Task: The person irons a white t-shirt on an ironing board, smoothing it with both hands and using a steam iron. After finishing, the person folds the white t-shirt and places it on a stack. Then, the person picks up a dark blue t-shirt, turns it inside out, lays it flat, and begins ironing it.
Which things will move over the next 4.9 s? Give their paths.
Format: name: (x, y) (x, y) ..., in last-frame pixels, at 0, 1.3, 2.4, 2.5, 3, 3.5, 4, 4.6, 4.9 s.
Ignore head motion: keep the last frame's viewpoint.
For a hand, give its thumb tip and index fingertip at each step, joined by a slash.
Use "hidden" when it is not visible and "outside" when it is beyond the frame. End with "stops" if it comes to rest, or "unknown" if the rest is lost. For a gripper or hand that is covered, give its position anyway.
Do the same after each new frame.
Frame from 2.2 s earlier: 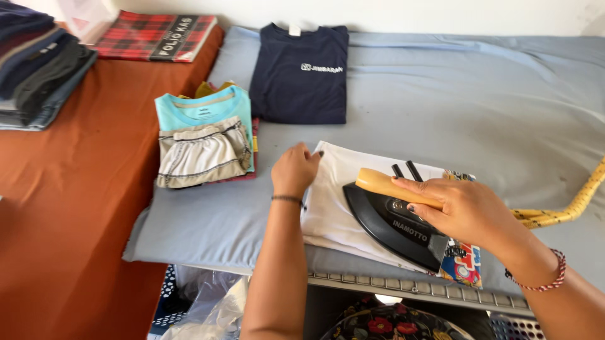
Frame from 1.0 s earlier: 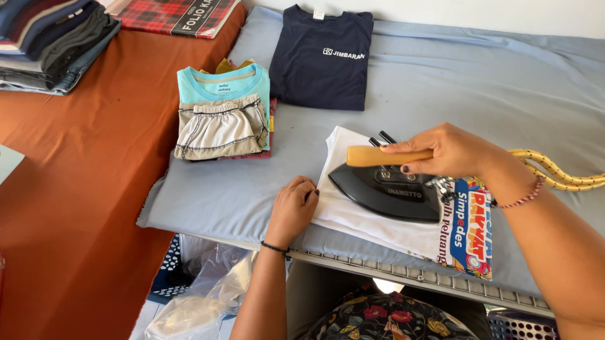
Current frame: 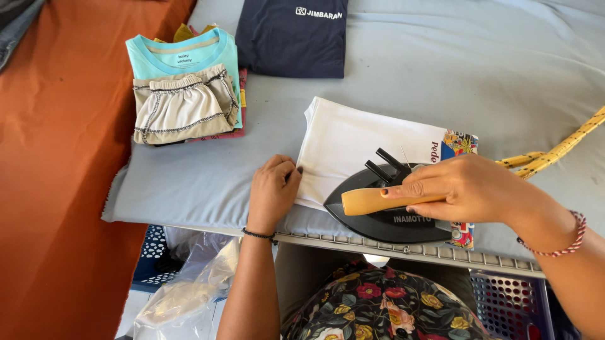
black steam iron with wooden handle: (392, 206) (408, 192) (336, 147) (341, 138) (359, 130) (454, 136) (480, 128) (541, 108) (597, 90)
white t-shirt with colorful print: (378, 151) (378, 151) (378, 151) (378, 151) (378, 151) (378, 151) (378, 151) (430, 129) (480, 81)
left hand: (296, 169)/(294, 173) (294, 169)/(293, 172) (289, 174)/(287, 177) (288, 174)/(287, 177) (287, 175)/(286, 179) (289, 175)/(288, 179) (311, 144)/(289, 145) (348, 82)/(335, 57) (348, 27)/(341, 5)
right hand: (413, 213)/(385, 194) (433, 190)/(413, 159) (363, 128)/(346, 96) (363, 118)/(350, 86) (381, 112)/(369, 79) (452, 122)/(447, 99) (456, 162)/(460, 153) (490, 144)/(496, 136) (494, 163)/(506, 134)

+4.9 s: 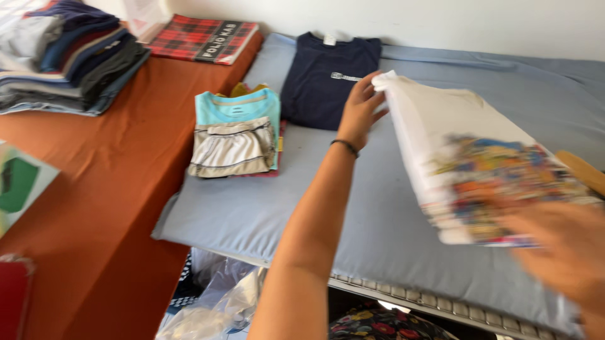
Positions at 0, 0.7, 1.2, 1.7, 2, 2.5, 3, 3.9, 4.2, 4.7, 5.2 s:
black steam iron with wooden handle: (584, 172) (584, 172) (584, 172) (584, 172) (587, 203) (577, 205) (481, 176) (468, 159) (470, 171) (406, 155) (365, 129)
white t-shirt with colorful print: (477, 161) (442, 199) (434, 203) stops
left hand: (381, 96)/(377, 78) (453, 204)/(438, 161) (449, 205)/(426, 159) (449, 205)/(432, 160) (456, 215)/(447, 177) (452, 272)/(453, 234) (446, 266)/(450, 246) (448, 271)/(450, 253) (434, 280)/(440, 252) (402, 280)/(406, 251) (406, 293)/(403, 259)
right hand: (517, 229)/(526, 203) (432, 163)/(442, 132) (426, 179)/(432, 148) (565, 188)/(586, 161) outside (598, 200)/outside (509, 200)/(502, 177) (482, 164)/(478, 133) (494, 171)/(494, 133) (459, 168)/(446, 140) (419, 145)/(407, 120)

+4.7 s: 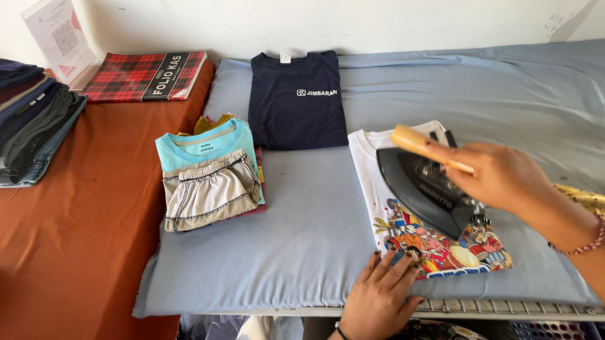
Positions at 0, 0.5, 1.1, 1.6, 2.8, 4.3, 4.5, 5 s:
black steam iron with wooden handle: (427, 185) (382, 167) (410, 175) (428, 171) (595, 206) hidden hidden hidden
white t-shirt with colorful print: (416, 217) (416, 217) (416, 217) (416, 217) (416, 217) (360, 34) (300, 77) (300, 104)
left hand: (420, 301)/(416, 268) (422, 309)/(410, 272) (415, 302)/(413, 269) (420, 305)/(417, 272) (410, 300)/(385, 260) (278, 30)/(283, 27) (260, 98)/(264, 97) (264, 132)/(267, 129)
right hand: (449, 171)/(431, 145) (401, 153)/(383, 130) (423, 161)/(402, 135) (447, 158)/(430, 134) (585, 196)/(586, 169) unknown

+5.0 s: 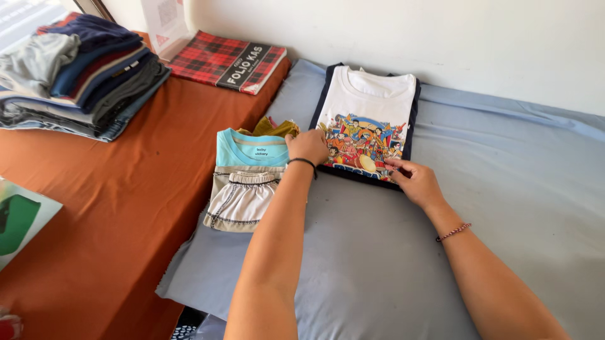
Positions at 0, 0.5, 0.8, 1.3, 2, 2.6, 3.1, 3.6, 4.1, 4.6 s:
white t-shirt with colorful print: (366, 125) (390, 131) stops
dark blue garment with orange trim: hidden hidden hidden outside outside outside (515, 209) (539, 215) (540, 217) (535, 215)
left hand: (320, 145)/(324, 143) (395, 201)/(372, 166) (460, 290)/(452, 247) outside outside outside (440, 206)/(447, 190) (481, 235)/(490, 220) (497, 242)/(501, 217) (492, 243)/(502, 227)
right hand: (392, 172)/(388, 161) (420, 241)/(425, 208) outside/(495, 297) outside outside unknown

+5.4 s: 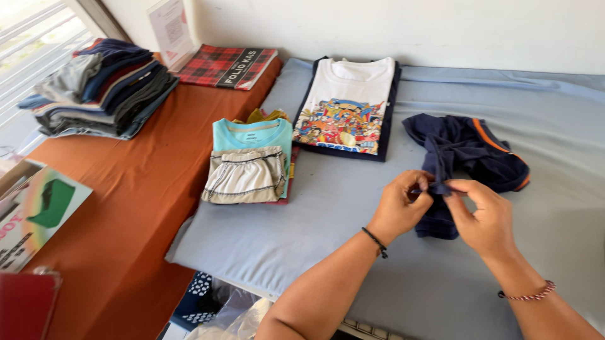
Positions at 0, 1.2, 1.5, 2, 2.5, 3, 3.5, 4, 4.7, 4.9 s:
dark blue garment with orange trim: (461, 161) (449, 183) (449, 190) (438, 205) (438, 211) (440, 211) (444, 214) (447, 212) (434, 217) (427, 216)
left hand: (426, 193)/(423, 190) (430, 205)/(431, 190) (423, 180)/(428, 173) (410, 179)/(419, 172) (408, 179)/(414, 170) (416, 187)/(419, 173) (432, 191)/(435, 185) (424, 190)/(421, 177) (435, 206)/(442, 197) (434, 201)/(442, 194)
right hand: (449, 191)/(450, 183) (480, 184)/(476, 182) (448, 212)/(458, 189) (441, 210)/(444, 182) (464, 197)/(457, 183) (467, 189)/(457, 176) (483, 183)/(472, 175) (477, 180)/(472, 175) (466, 192)/(469, 183) (449, 201)/(440, 194)

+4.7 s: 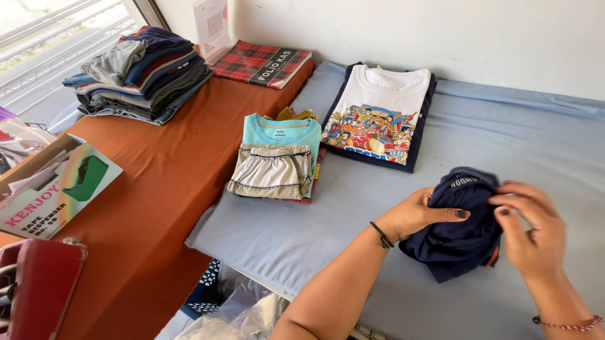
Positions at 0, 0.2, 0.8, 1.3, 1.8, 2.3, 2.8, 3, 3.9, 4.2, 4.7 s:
dark blue garment with orange trim: (458, 227) (451, 226) (467, 210) (459, 189) (431, 186) (468, 204) (470, 211) (482, 206) (477, 218) (471, 220) (471, 223)
left hand: (461, 216)/(469, 207) (460, 211)/(468, 205) (471, 227)/(469, 194) (424, 176)/(416, 160) (397, 168)/(396, 154) (418, 184)/(426, 161) (450, 196)/(448, 186) (455, 203)/(455, 187) (457, 215)/(453, 195) (453, 195)/(459, 191) (456, 195)/(457, 193)
right hand: (495, 205)/(499, 195) (475, 213)/(466, 204) (510, 194)/(511, 204) (539, 188)/(543, 198) (561, 181)/(580, 179) (497, 193)/(493, 181) (476, 211)/(481, 186) (511, 203)/(512, 183) (486, 214)/(475, 199) (473, 221)/(475, 195) (477, 211)/(475, 195)

